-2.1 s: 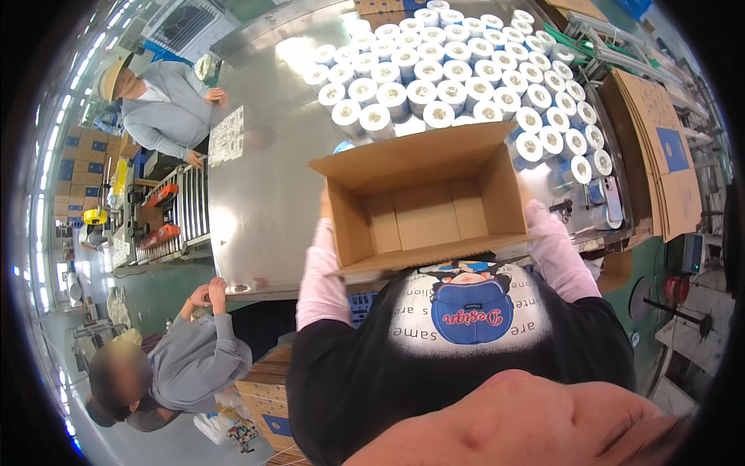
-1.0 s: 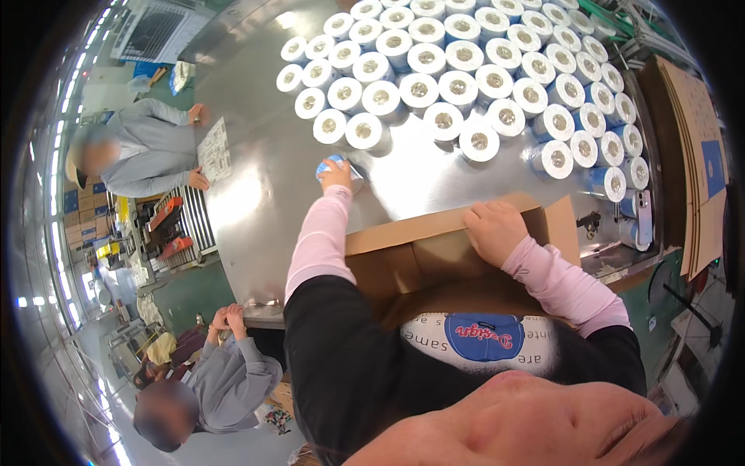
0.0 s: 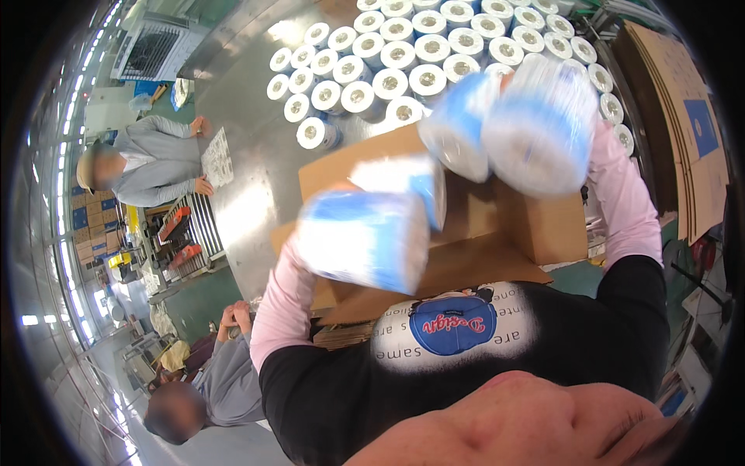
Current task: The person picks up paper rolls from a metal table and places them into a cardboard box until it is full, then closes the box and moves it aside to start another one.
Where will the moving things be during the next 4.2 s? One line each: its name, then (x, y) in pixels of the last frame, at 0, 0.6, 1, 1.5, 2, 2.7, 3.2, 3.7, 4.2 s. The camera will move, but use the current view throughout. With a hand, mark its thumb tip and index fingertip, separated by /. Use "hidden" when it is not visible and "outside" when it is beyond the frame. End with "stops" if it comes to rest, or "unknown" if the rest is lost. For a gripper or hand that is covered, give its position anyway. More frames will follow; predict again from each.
pair of wrapped paper rolls: (372, 221) (451, 214) (442, 210) stops
pair of wrapped paper rolls: (512, 126) (479, 195) stops
pair of wrapped paper rolls: hidden hidden (396, 110) (396, 102) (351, 253) (366, 236) (366, 236) hidden hidden
pair of wrapped paper rolls: hidden hidden (531, 124) (541, 123) (410, 229) (399, 226) (399, 226) hidden hidden
pair of wrapped paper rolls: hidden hidden hidden hidden (326, 142) (323, 136) (321, 109) (349, 258) hidden
pair of wrapped paper rolls: hidden hidden hidden hidden hidden (495, 98) (506, 99) (397, 239) (391, 241)
left hand: (361, 223)/(372, 199) (459, 230)/(464, 214) (401, 118)/(407, 102) (388, 102)/(379, 99) (352, 265)/(357, 248) (325, 128)/(315, 123) (311, 119)/(305, 120) (359, 268)/(366, 250) (430, 91)/(414, 86)
right hand: (518, 101)/(495, 95) (510, 120)/(496, 107) (531, 138)/(520, 115) (549, 116)/(551, 110) (411, 231)/(399, 226) (505, 100)/(485, 94) (514, 88)/(519, 89) (404, 258)/(389, 248) (559, 99)/(545, 88)

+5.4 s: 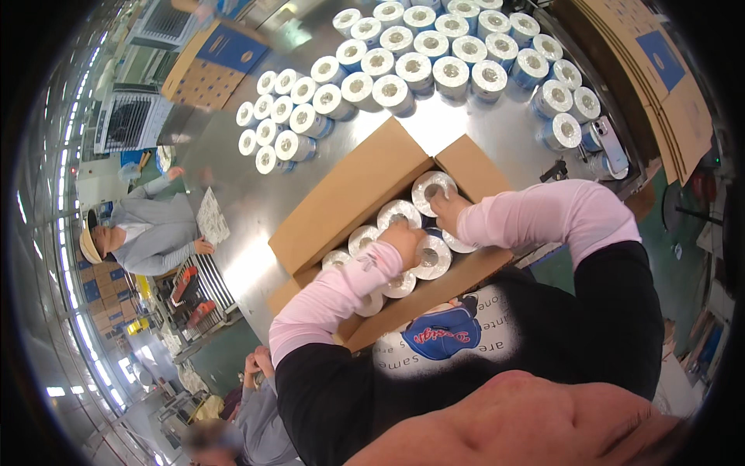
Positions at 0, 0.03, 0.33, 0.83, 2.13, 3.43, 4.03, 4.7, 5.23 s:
brown cardboard box: (396, 239) (396, 239) (396, 239) (396, 239) (396, 239) (388, 250) (374, 229) (327, 253) (242, 244)
pair of wrapped paper rolls: (375, 92) (375, 92) (371, 89) (389, 129) hidden (336, 291) hidden hidden hidden
pair of wrapped paper rolls: hidden hidden (477, 64) (480, 112) hidden (373, 266) (373, 266) hidden hidden
pair of wrapped paper rolls: hidden hidden hidden hidden (319, 114) (411, 254) (411, 254) hidden hidden
pair of wrapped paper rolls: hidden hidden hidden hidden (442, 76) (456, 224) hidden hidden hidden
left hand: (417, 248)/(416, 233) (417, 245)/(416, 231) (371, 93)/(366, 82) (394, 128)/(384, 118) (333, 103)/(314, 109) (289, 291)/(263, 287) (364, 265)/(333, 242) (410, 252)/(389, 218) (245, 249)/(228, 235)
right hand: (446, 229)/(440, 217) (445, 228)/(440, 215) (481, 57)/(468, 54) (475, 120)/(472, 107) (445, 79)/(437, 78) (488, 171)/(485, 153) (367, 108)/(364, 90) (418, 221)/(414, 195) (605, 113)/(608, 106)

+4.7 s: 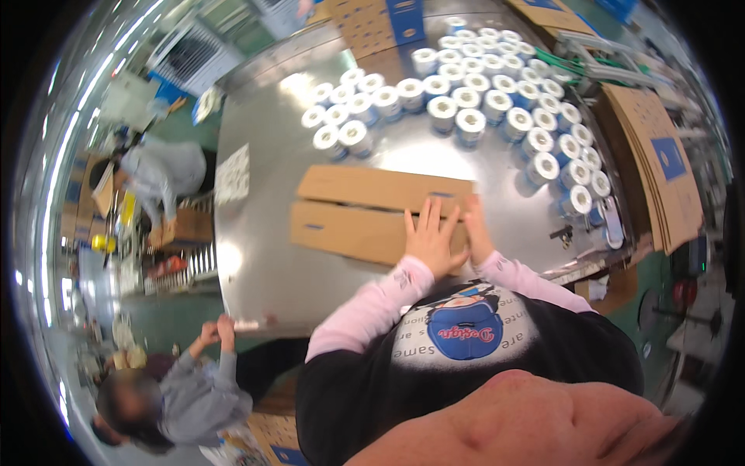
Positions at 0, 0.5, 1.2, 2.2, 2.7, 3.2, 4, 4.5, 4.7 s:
brown cardboard box: (384, 216) (263, 203) (188, 228) stops
brown cardboard box: (655, 161) (655, 161) (652, 161) (409, 249) (426, 237) (466, 221) (518, 205) (427, 227) (432, 219)
left hand: (453, 242)/(445, 207) (273, 204)/(264, 182) (432, 284)/(432, 269) (297, 176)/(260, 171) (284, 236)/(263, 188) (440, 317)/(418, 284) (404, 254)/(412, 252) (507, 234)/(509, 222) (489, 218)/(485, 203)
right hand: (468, 217)/(466, 199) (613, 186)/(616, 182) (649, 215)/(649, 216) (521, 278)/(508, 262) (551, 228)/(528, 225) (501, 197)/(493, 190) (607, 185)/(598, 178) (499, 178)/(493, 152) (503, 176)/(507, 140)

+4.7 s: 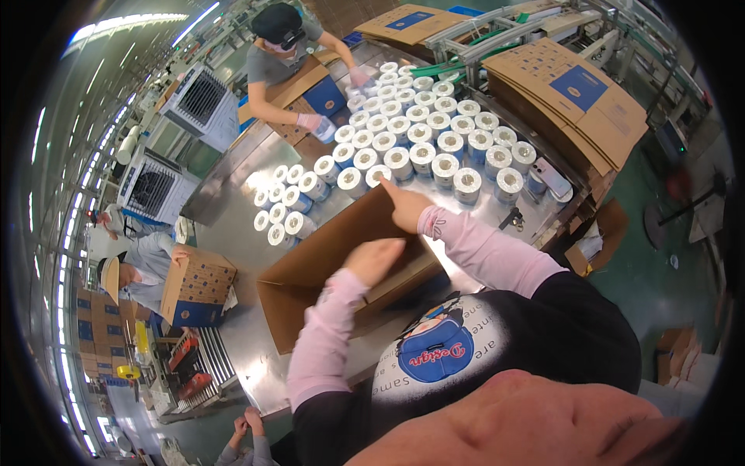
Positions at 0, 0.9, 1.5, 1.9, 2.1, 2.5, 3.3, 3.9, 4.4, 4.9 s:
brown cardboard box: (349, 268) (372, 272) (400, 292) (406, 264) stops
pair of wrapped paper rolls: hidden (366, 182) (366, 182) (366, 183) (365, 197) (340, 204) (407, 285) (409, 274) stops
pair of wrapped paper rolls: hidden hidden hidden (446, 146) (453, 161) (452, 154) (433, 256) stops
pair of wrapped paper rolls: hidden hidden hidden hidden hidden hidden (415, 168) (415, 168) (412, 190) (333, 222)
pair of wrapped paper rolls: hidden hidden hidden hidden hidden hidden hidden (482, 195) (485, 185) (448, 149)
left hand: (400, 247)/(397, 235) (274, 308)/(280, 291) (344, 284)/(336, 283) (382, 187)/(365, 190) (374, 197)/(366, 197) (342, 222)/(337, 209) (411, 296)/(410, 288) (418, 171)/(422, 173) (420, 187)/(407, 186) (319, 226)/(321, 223)
right hand: (404, 205)/(397, 173) (417, 186)/(406, 172) (413, 240)/(412, 238) (410, 221)/(407, 220) (457, 172)/(453, 162) (455, 149)/(447, 146) (446, 283)/(441, 278) (485, 192)/(484, 183) (481, 195)/(479, 185) (444, 159)/(433, 164)

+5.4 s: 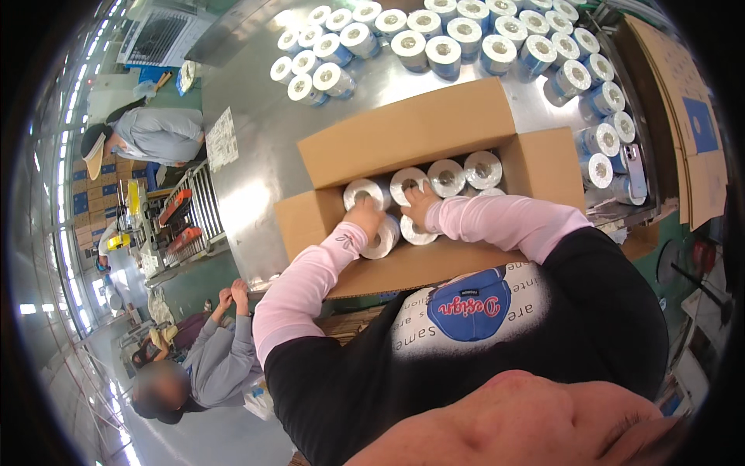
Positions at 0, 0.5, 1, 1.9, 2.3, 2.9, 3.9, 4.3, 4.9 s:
pair of wrapped paper rolls: (371, 218) (384, 202) hidden hidden hidden hidden hidden hidden hidden
pair of wrapped paper rolls: (426, 50) (426, 50) (423, 70) (360, 232) hidden hidden hidden hidden hidden
pair of wrapped paper rolls: (601, 155) (599, 155) (596, 159) (399, 217) stops
pair of wrapped paper rolls: hidden hidden hidden (475, 43) (478, 41) (468, 72) (405, 208) (427, 202) (435, 230)
pair of wrapped paper rolls: hidden hidden hidden (570, 80) (573, 83) (579, 117) (465, 170) (467, 187) (481, 216)
left hand: (370, 234)/(380, 215) (424, 66)/(425, 60) (433, 71)/(418, 62) (369, 241)/(373, 225) (469, 42)/(460, 33) (469, 72)/(473, 64) (419, 226)/(422, 209) (432, 217)/(442, 196) (317, 73)/(299, 77)
right hand: (416, 227)/(409, 209) (603, 168)/(595, 149) (598, 165)/(592, 152) (404, 239)/(382, 222) (567, 65)/(563, 55) (588, 131)/(569, 104) (497, 179)/(473, 157) (457, 157)/(441, 148) (547, 67)/(556, 59)

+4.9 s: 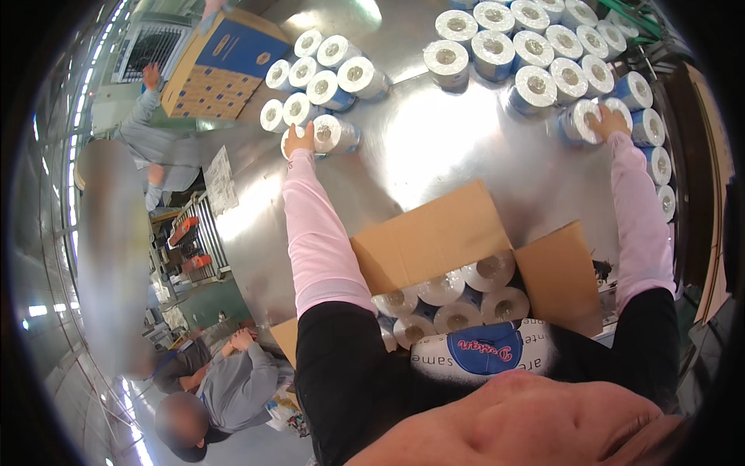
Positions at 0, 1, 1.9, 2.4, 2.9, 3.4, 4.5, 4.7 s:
brown cardboard box: (448, 285) (448, 285) (448, 285) (448, 285) (448, 285) (448, 285) (444, 281) (453, 263)
pair of wrapped paper rolls: (317, 139) (342, 342) hidden hidden (350, 344) (350, 344) hidden hidden
pair of wrapped paper rolls: (597, 121) (392, 337) hidden hidden (398, 344) (398, 344) hidden hidden
pair of wrapped paper rolls: hidden hidden (515, 77) (501, 103) (439, 335) (450, 345) hidden hidden
pair of wrapped paper rolls: hidden hidden (569, 97) (567, 139) (561, 263) (505, 334) hidden hidden
left hand: (313, 121)/(293, 122) (342, 363)/(341, 348) (516, 90)/(527, 68) (505, 110)/(496, 92) (412, 348)/(416, 319) (303, 331)/(272, 321) (322, 325)/(314, 308) (365, 329)/(396, 323)
right hand: (589, 117)/(599, 105) (402, 353)/(387, 335) (557, 89)/(573, 87) (561, 142)/(568, 129) (585, 258)/(561, 220) (516, 336)/(514, 320) (523, 323)/(507, 309) (533, 316)/(524, 294)

